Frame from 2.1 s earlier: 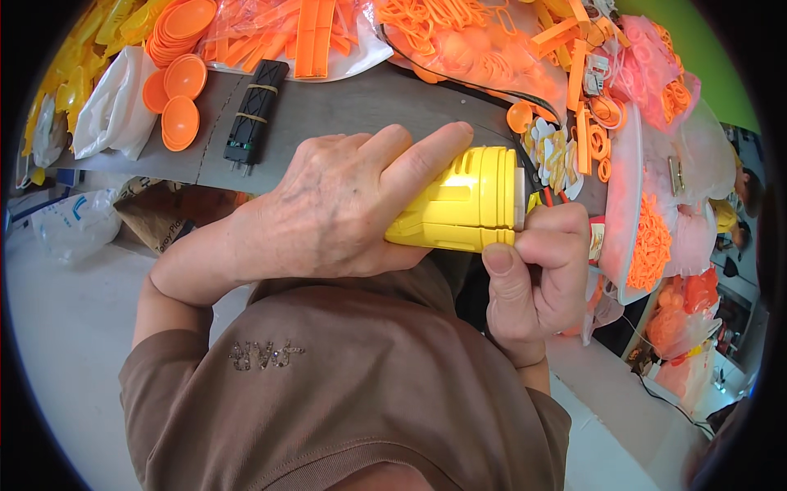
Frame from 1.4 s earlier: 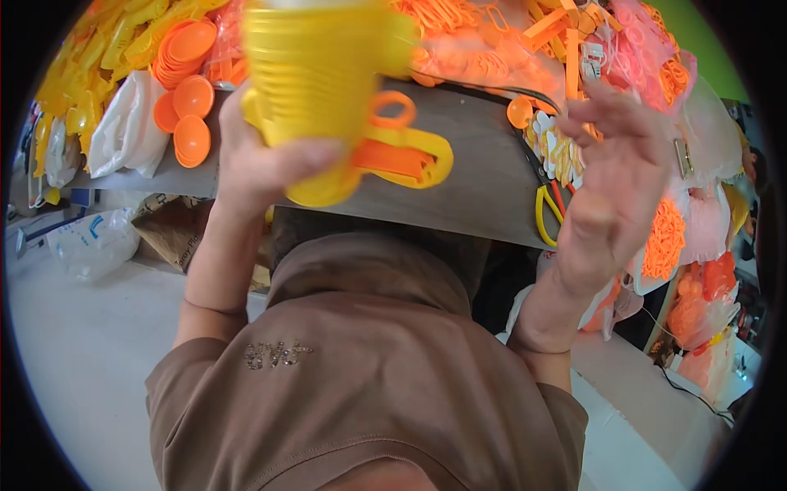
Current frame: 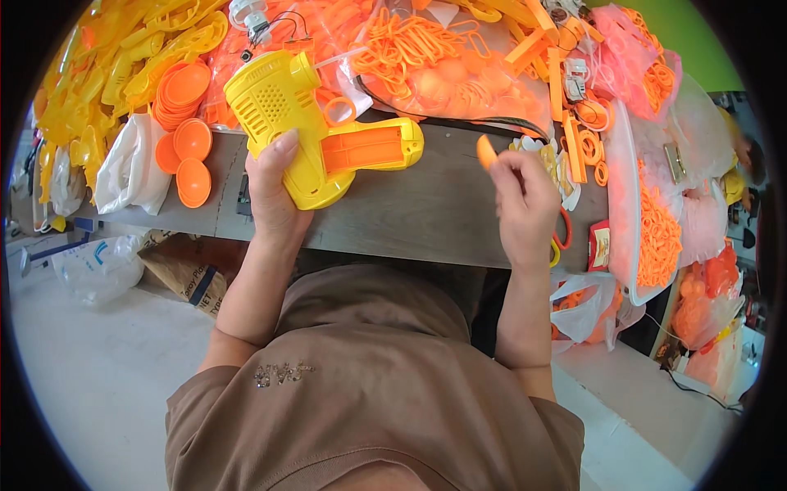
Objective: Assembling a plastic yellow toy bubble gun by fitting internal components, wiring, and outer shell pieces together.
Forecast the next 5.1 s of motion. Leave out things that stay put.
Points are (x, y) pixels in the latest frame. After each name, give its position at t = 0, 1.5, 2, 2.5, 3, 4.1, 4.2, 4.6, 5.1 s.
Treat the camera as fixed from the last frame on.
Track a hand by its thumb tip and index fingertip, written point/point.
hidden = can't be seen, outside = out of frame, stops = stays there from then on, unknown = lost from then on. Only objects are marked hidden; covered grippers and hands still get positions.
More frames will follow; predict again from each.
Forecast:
yellow toy bubble gun: (299, 129) (319, 193) (322, 225) (334, 204) (331, 221) (297, 292) (298, 289) (298, 271) (343, 238)
small orange handle end cap: (487, 153) (430, 259) (426, 309) (438, 287) (430, 300) (436, 332) (435, 331) (432, 324) (460, 282)
left hand: (287, 137)/(299, 103) (295, 209)/(339, 162) (302, 244)/(348, 196) (308, 211)/(347, 171) (309, 239)/(349, 191) (294, 374)/(318, 253) (295, 366)/(320, 256) (296, 342)/(347, 252) (333, 281)/(347, 198)
right hand: (492, 163)/(493, 165) (417, 289)/(412, 236) (417, 327)/(405, 279) (424, 311)/(422, 265) (416, 325)/(416, 279) (407, 373)/(413, 306) (407, 376)/(412, 307) (427, 372)/(403, 312) (431, 244)/(467, 173)

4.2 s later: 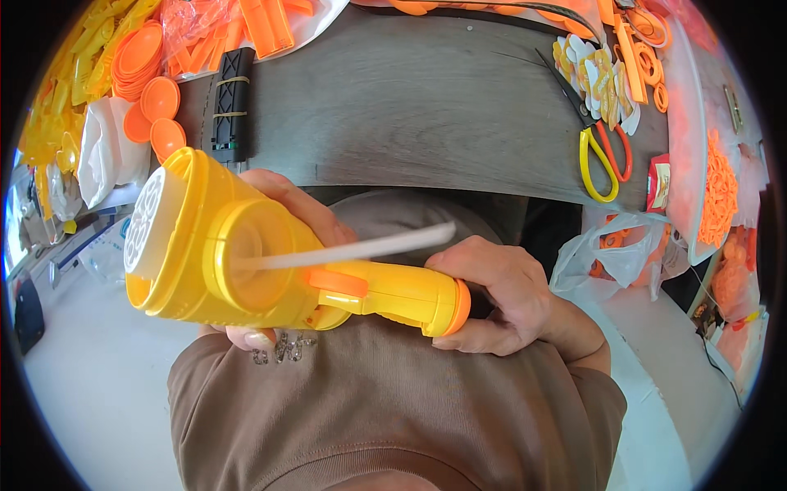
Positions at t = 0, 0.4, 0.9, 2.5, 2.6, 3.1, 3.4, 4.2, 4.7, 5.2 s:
yellow toy bubble gun: (264, 260) (270, 231) (336, 173) (398, 163) (393, 157) (400, 175) (392, 242) (401, 171) (453, 207) (429, 228)
small orange handle end cap: (460, 307) (459, 296) (492, 225) (515, 233) (514, 225) hidden hidden (510, 258) hidden hidden
thin orange ring: hidden hidden hidden (501, 140) (485, 131) (480, 143) (464, 244) (469, 150) (531, 229) (496, 246)
wide orange nozzle collar: hidden hidden hidden hidden hidden hidden (681, 70) (654, 68) (505, 152) (457, 192)
left hand: (274, 359)/(291, 208) (274, 327)/(340, 192) (318, 237)/(342, 120) (411, 166)/(419, 86) (414, 164)/(414, 84) (436, 203)/(410, 94) (408, 298)/(417, 171) (406, 207)/(429, 102) (478, 261)/(512, 160) (449, 272)/(482, 187)
right hand: (428, 348)/(432, 264) (452, 349)/(423, 265) (454, 176)/(503, 65) (516, 165)/(521, 62) (488, 172)/(486, 49) (475, 167)/(498, 97) (454, 254)/(480, 235) (653, 90)/(656, 77) (546, 191)/(530, 155) (513, 226)/(504, 196)

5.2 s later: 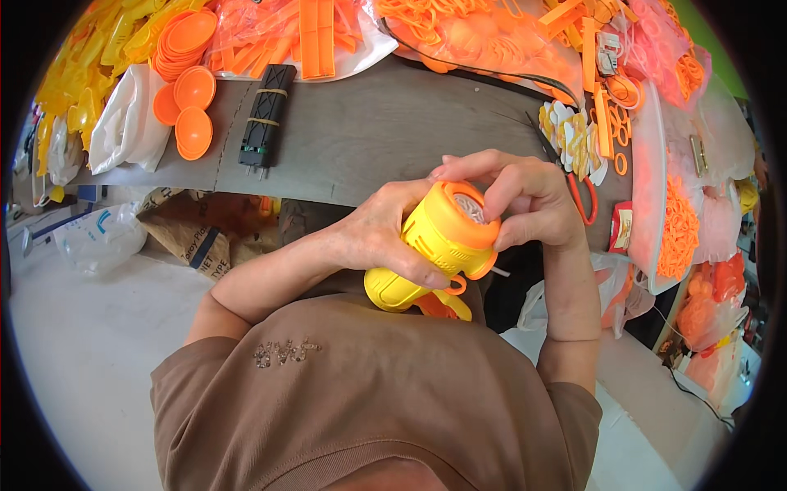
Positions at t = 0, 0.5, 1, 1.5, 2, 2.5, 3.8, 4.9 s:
yellow toy bubble gun: (430, 248) (413, 257) (406, 258) (430, 254) (434, 283) (427, 183) (403, 190) (418, 178)
thin orange ring: (484, 265) (463, 268) (473, 268) (483, 268) (484, 246) (484, 221) (456, 220) (470, 205)
wide orange nozzle collar: (465, 214) (437, 225) (427, 227) (463, 221) (474, 267) (525, 157) (483, 165) (499, 145)
left hand: (446, 283)/(474, 219) (429, 288)/(444, 183) (423, 284)/(433, 200) (448, 285)/(452, 154) (430, 329)/(465, 252) (407, 234)/(402, 147) (266, 42)/(249, 49) (406, 134)/(411, 120)
right hand: (501, 246)/(495, 223) (467, 254)/(467, 221) (426, 268)/(447, 230) (492, 286)/(484, 178) (457, 289)/(458, 227) (525, 188)/(497, 127) (481, 172)/(465, 134) (487, 144)/(469, 117)

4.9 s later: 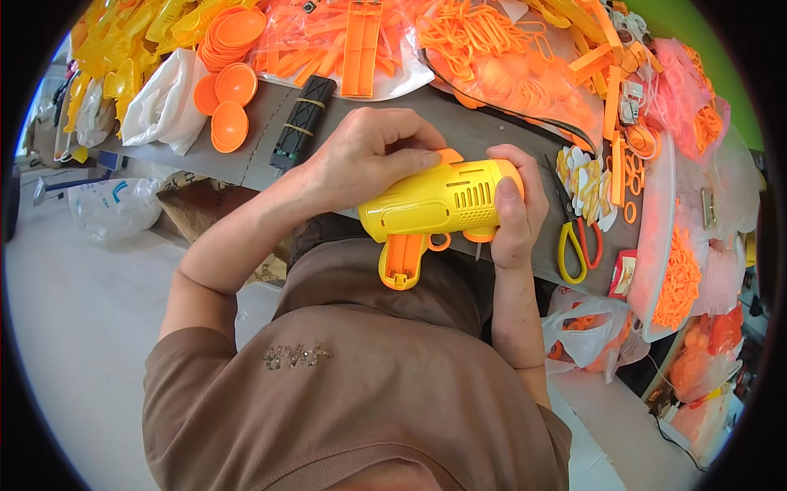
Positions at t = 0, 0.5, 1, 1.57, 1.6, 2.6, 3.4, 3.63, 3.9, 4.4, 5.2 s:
yellow toy bubble gun: (437, 205) (426, 215) (442, 202) (441, 205) (438, 204) (448, 179) (421, 292) (418, 332) (409, 337) (455, 204) (465, 168)
thin orange ring: (481, 237) (474, 244) (472, 237) (489, 246) (486, 249) (483, 228) hidden hidden hidden (494, 259) (493, 210)
wide orange nozzle collar: (515, 184) (502, 187) (509, 181) (534, 191) (534, 193) (541, 184) (517, 318) (508, 368) (502, 380) (562, 217) (530, 183)
orange top strip cover: (445, 157) (421, 178) (439, 167) (457, 158) (453, 161) (475, 137) (432, 265) (433, 319) (426, 326) (469, 156) (465, 132)
round orange dome cap: (229, 126) (229, 126) (229, 126) (229, 126) (229, 126) (245, 106) (351, 269) (351, 316) (341, 315) (377, 184) (405, 151)
left hand: (432, 163)/(437, 150) (411, 194)/(428, 167) (427, 235)/(438, 151) (410, 246)/(408, 151) (407, 249)/(405, 155) (232, 98)/(219, 102) (366, 171)/(440, 217) (418, 230)/(463, 265) (425, 233)/(461, 247) (403, 84)/(458, 135) (440, 179)/(429, 121)
right hand: (504, 182)/(491, 154) (499, 185)/(481, 161) (508, 179)/(487, 156) (539, 189)/(516, 161) (538, 194)/(514, 164) (539, 187)/(521, 154) (471, 342)/(513, 273) (463, 386)/(493, 338) (464, 404)/(480, 367) (572, 230)/(554, 186) (585, 109)/(582, 99)

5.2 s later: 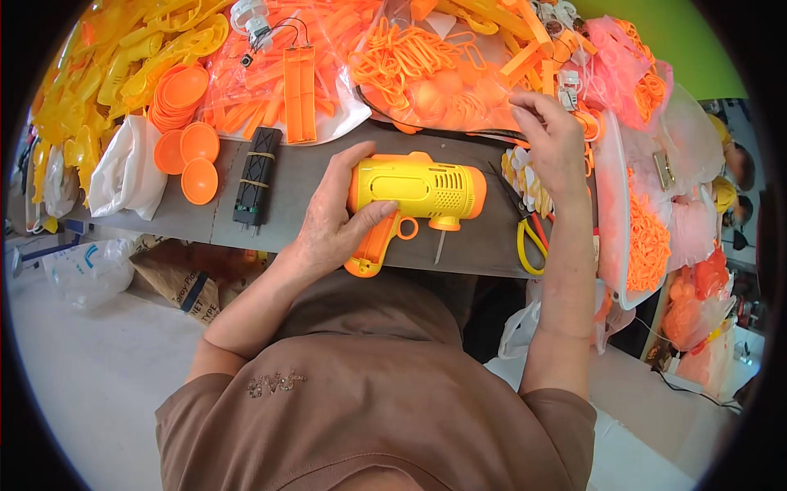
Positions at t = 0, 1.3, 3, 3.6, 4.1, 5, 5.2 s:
yellow toy bubble gun: (412, 193) (413, 191) (410, 192) (391, 199) (405, 202) (417, 201) (417, 201)
orange oval trim loop: hidden hidden (449, 108) (397, 195) (393, 201) (404, 197) (404, 197)
left hand: (391, 207)/(372, 154) (398, 210)/(375, 152) (364, 75)/(373, 37) (383, 212)/(381, 170) (364, 198)/(366, 166) (380, 187)/(380, 140) (416, 185)/(420, 139)
right hand: (520, 110)/(517, 101) (457, 53)/(458, 47) (456, 105)/(447, 101) (425, 198)/(410, 187) (490, 183)/(489, 165) (559, 142)/(562, 141) (562, 139)/(564, 128)

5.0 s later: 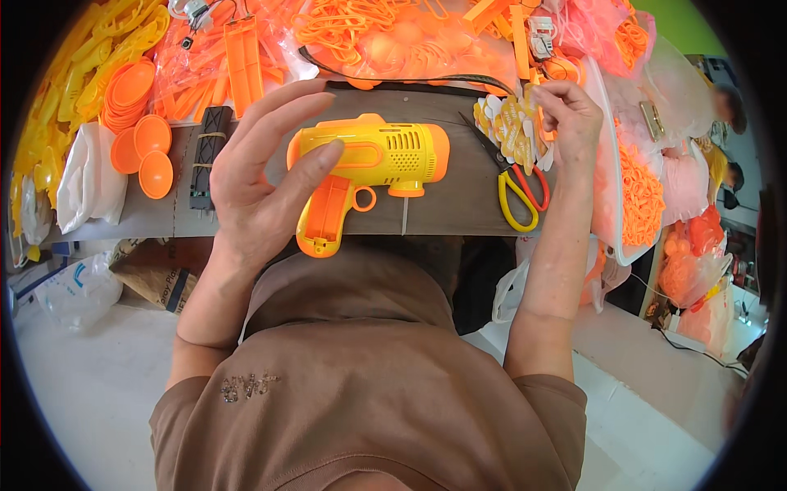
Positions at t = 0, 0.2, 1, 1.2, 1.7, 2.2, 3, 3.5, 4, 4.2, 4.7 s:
yellow toy bubble gun: (369, 156) (369, 156) (369, 156) (357, 160) (342, 167) (344, 166) (365, 150) (384, 145) (377, 150) (372, 153) (370, 155)
small orange handle end cap: hidden hidden hidden hidden hidden hidden hidden (436, 223) (425, 228) (413, 236) (414, 237)
wide orange nozzle collar: (439, 152) (439, 152) (437, 147) (437, 146) hidden hidden (440, 142) (289, 161) hidden hidden hidden
orange top strip cover: (360, 119) (360, 119) (358, 121) (358, 121) (339, 124) (355, 122) (360, 113) (363, 113) stops
round orange dome cap: (294, 152) (293, 153) (291, 154) (290, 154) hidden hidden (294, 164) (432, 133) (425, 136) (422, 143) hidden
BUBBLE logo sticker: (531, 101) (525, 99) (410, 152) (421, 154) (351, 159) (356, 161) (350, 145) hidden hidden hidden hidden
orange oval trim loop: hidden hidden hidden hidden hidden hidden hidden hidden hidden (368, 4) (379, 157)
left hand: (328, 147)/(321, 96) (368, 140)/(366, 87) (362, 153)/(348, 141) (314, 185)/(320, 153) (317, 198)/(328, 164) (312, 198)/(338, 163) (323, 180)/(318, 144) (244, 154)/(237, 116) (349, 193)/(361, 144) (340, 188)/(354, 140) (343, 190)/(361, 142)
right hand: (535, 88)/(538, 87) (537, 81)/(539, 71) (430, 166)/(431, 134) (435, 163)/(432, 121) (369, 168)/(352, 117) (373, 173)/(371, 123) (408, 181)/(434, 121) (296, 190)/(273, 159) (350, 24)/(351, 16) (385, 5)/outside (405, 149)/(395, 142)

